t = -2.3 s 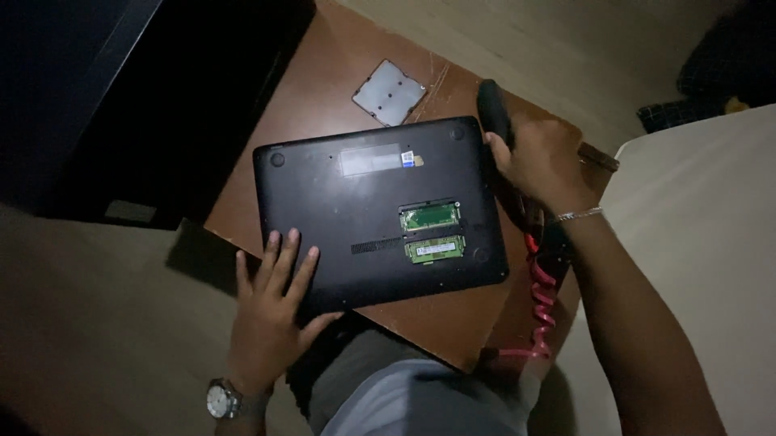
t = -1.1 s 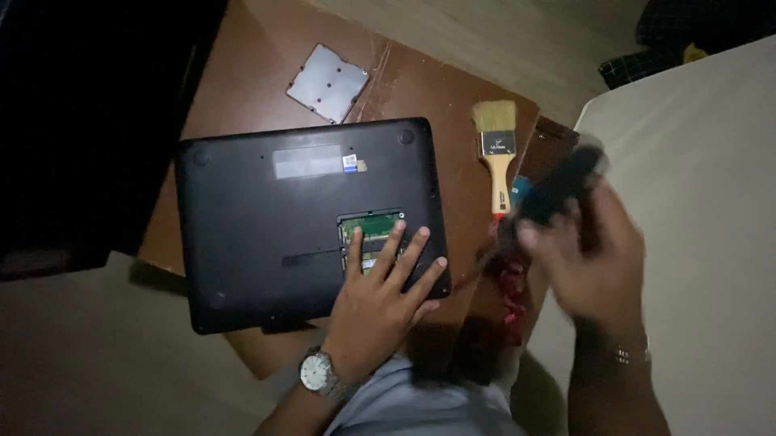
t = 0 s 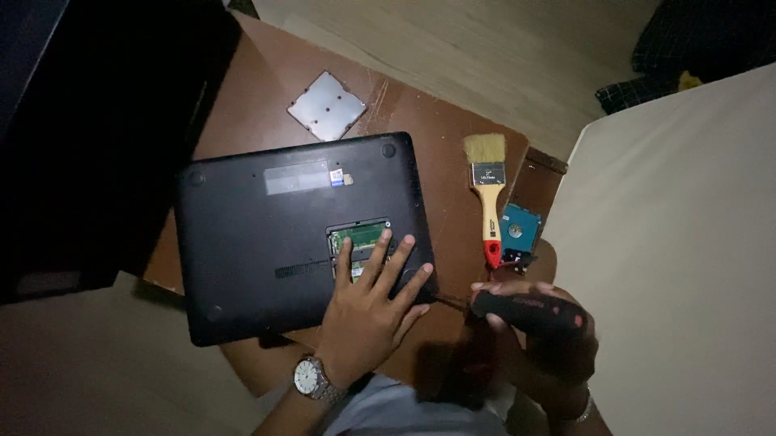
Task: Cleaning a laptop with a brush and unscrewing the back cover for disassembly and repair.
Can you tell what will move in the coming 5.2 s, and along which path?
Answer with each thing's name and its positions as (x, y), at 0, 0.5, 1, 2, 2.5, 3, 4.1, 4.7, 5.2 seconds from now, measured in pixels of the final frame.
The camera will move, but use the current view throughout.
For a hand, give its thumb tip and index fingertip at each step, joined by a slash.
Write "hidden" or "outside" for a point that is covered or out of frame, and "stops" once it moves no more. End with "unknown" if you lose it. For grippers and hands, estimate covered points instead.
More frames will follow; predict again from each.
black-handled screwdriver: (509, 310) (488, 326) (493, 315) (515, 277) (499, 322) (502, 329) (500, 334) (508, 322) (499, 334)
black laptop: (306, 237) (306, 237) (309, 234) (322, 247) (315, 257) stops
left hand: (427, 306)/(430, 266) (469, 320)/(462, 312) (240, 269)/(182, 255) (462, 301)/(454, 231) (452, 313)/(448, 257) (507, 347)/(475, 292) (497, 344)/(481, 295) (498, 337)/(492, 308) (494, 343)/(488, 303)
right hand: (497, 318)/(532, 287) (469, 354)/(508, 293) (516, 309)/(491, 299) (525, 297)/(542, 251) (504, 351)/(523, 313) (528, 368)/(528, 295) (490, 356)/(520, 318) (506, 344)/(522, 313) (502, 371)/(532, 349)

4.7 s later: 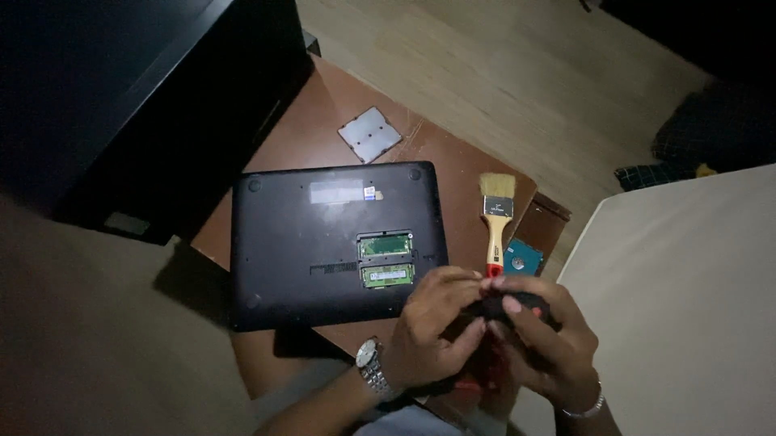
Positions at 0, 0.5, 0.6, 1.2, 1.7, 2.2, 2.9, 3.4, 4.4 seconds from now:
black-handled screwdriver: (497, 306) (487, 310) (486, 314) (491, 307) (499, 303) (451, 322) (411, 326) (414, 329) (413, 318)
left hand: (487, 320)/(485, 293) (483, 324)/(482, 290) (489, 332)/(481, 290) (414, 314)/(396, 251) (403, 317)/(393, 267) (396, 313)/(388, 281) (411, 325)/(405, 302) (412, 320)/(412, 302) (418, 324)/(409, 289)
right hand: (493, 328)/(509, 295) (487, 344)/(510, 305) (480, 344)/(502, 304) (487, 329)/(526, 281) (479, 322)/(537, 278) (437, 337)/(484, 306) (407, 353)/(411, 307) (415, 356)/(416, 312) (424, 344)/(426, 310)

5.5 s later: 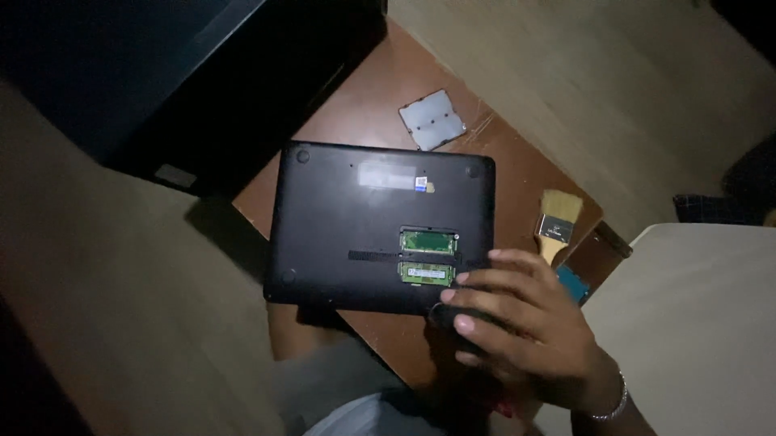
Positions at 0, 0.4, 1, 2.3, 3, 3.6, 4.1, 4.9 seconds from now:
black-handled screwdriver: (446, 317) (448, 326) (454, 326) (492, 375) (480, 332) (460, 324) (450, 343) (457, 345)
left hand: (226, 409)/(235, 415) (269, 389)/(277, 404) (296, 243)/(253, 229) (481, 368)/(486, 347) (438, 324)/(435, 273) (449, 357)/(438, 307) (443, 343)/(455, 306) (331, 319)/(314, 275)
right hand: (453, 353)/(460, 315) (456, 358)/(467, 321) (462, 346)/(466, 316) (500, 398)/(498, 363) (468, 369)/(494, 330) (449, 361)/(458, 312) (451, 374)/(466, 328) (455, 369)/(491, 333)

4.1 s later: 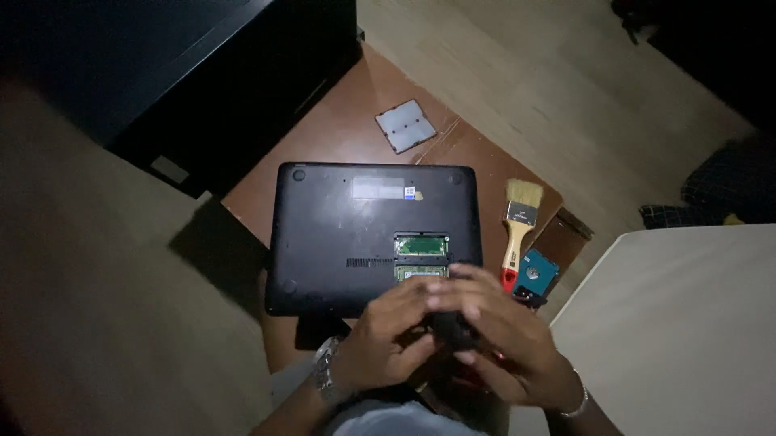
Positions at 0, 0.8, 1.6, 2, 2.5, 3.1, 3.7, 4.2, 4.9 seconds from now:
black-handled screwdriver: (450, 328) (455, 332) (372, 325) (359, 326) (312, 357) (308, 365) (313, 341) (322, 336) (326, 331)
left hand: (442, 332)/(451, 295) (328, 326)/(312, 280) (333, 327)/(321, 279) (358, 353)/(332, 310) (341, 352)/(334, 311) (341, 389)/(324, 322) (334, 352)/(328, 305) (341, 340)/(330, 304) (340, 334)/(328, 299)
right hand: (452, 357)/(465, 306) (454, 358)/(487, 314) (391, 350)/(394, 319) (380, 347)/(369, 322) (327, 379)/(317, 343) (304, 404)/(300, 342) (321, 372)/(310, 320) (321, 355)/(312, 318) (318, 352)/(303, 314)

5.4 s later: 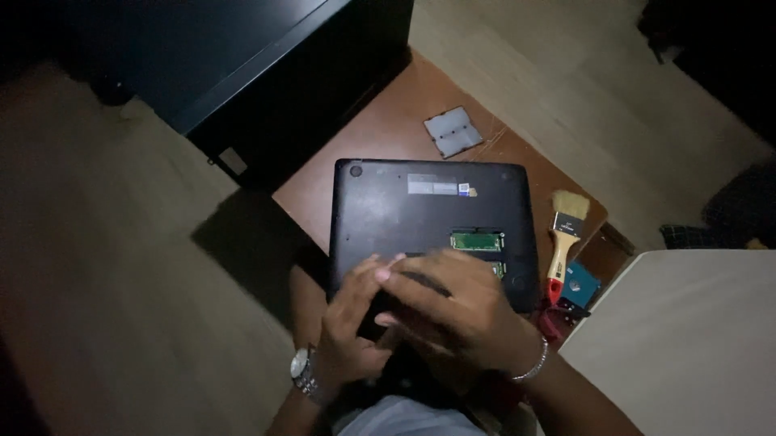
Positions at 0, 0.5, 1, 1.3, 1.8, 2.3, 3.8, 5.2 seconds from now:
black-handled screwdriver: (388, 304) (370, 312) (327, 299) (321, 292) (313, 293) (317, 293) (358, 302) (317, 236)
left hand: (399, 320)/(382, 272) (350, 316)/(326, 272) (340, 309)/(317, 272) (307, 329)/(289, 284) (320, 318)/(296, 276) (316, 306)/(302, 278) (320, 320)/(284, 309) (337, 258)/(339, 225)
right hand: (389, 321)/(383, 275) (379, 347)/(385, 299) (340, 327)/(329, 281) (286, 338)/(275, 277) (298, 320)/(279, 279) (311, 316)/(299, 276) (353, 286)/(372, 243) (324, 273)/(330, 231)

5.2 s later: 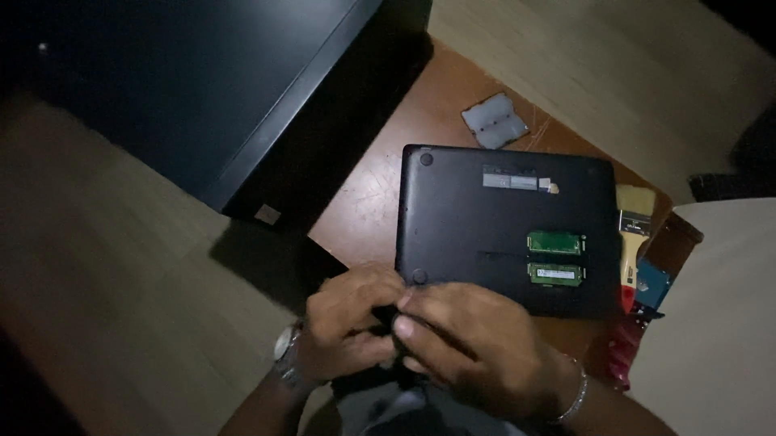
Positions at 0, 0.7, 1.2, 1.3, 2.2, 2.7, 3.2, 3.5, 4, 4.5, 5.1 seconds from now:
black-handled screwdriver: (390, 319) (402, 328) (417, 308) (442, 274) (474, 200) (436, 202) (417, 198) (421, 186) (419, 187) (418, 187) (422, 196)
left hand: (421, 344)/(414, 301) (397, 333)/(410, 299) (400, 309)/(410, 293) (413, 261)/(428, 225) (433, 290)/(412, 173) (434, 281)/(412, 176) (426, 229)/(414, 189) (428, 220)/(419, 189) (430, 218)/(411, 177) (415, 216)/(398, 177) (418, 220)/(419, 187)
right hand: (405, 358)/(409, 315) (388, 344)/(384, 327) (414, 336)/(416, 298) (461, 297)/(483, 248) (463, 223)/(496, 171) (426, 229)/(441, 174) (407, 219)/(399, 175) (411, 219)/(403, 171) (414, 213)/(416, 154) (418, 211)/(423, 166) (419, 218)/(433, 188)

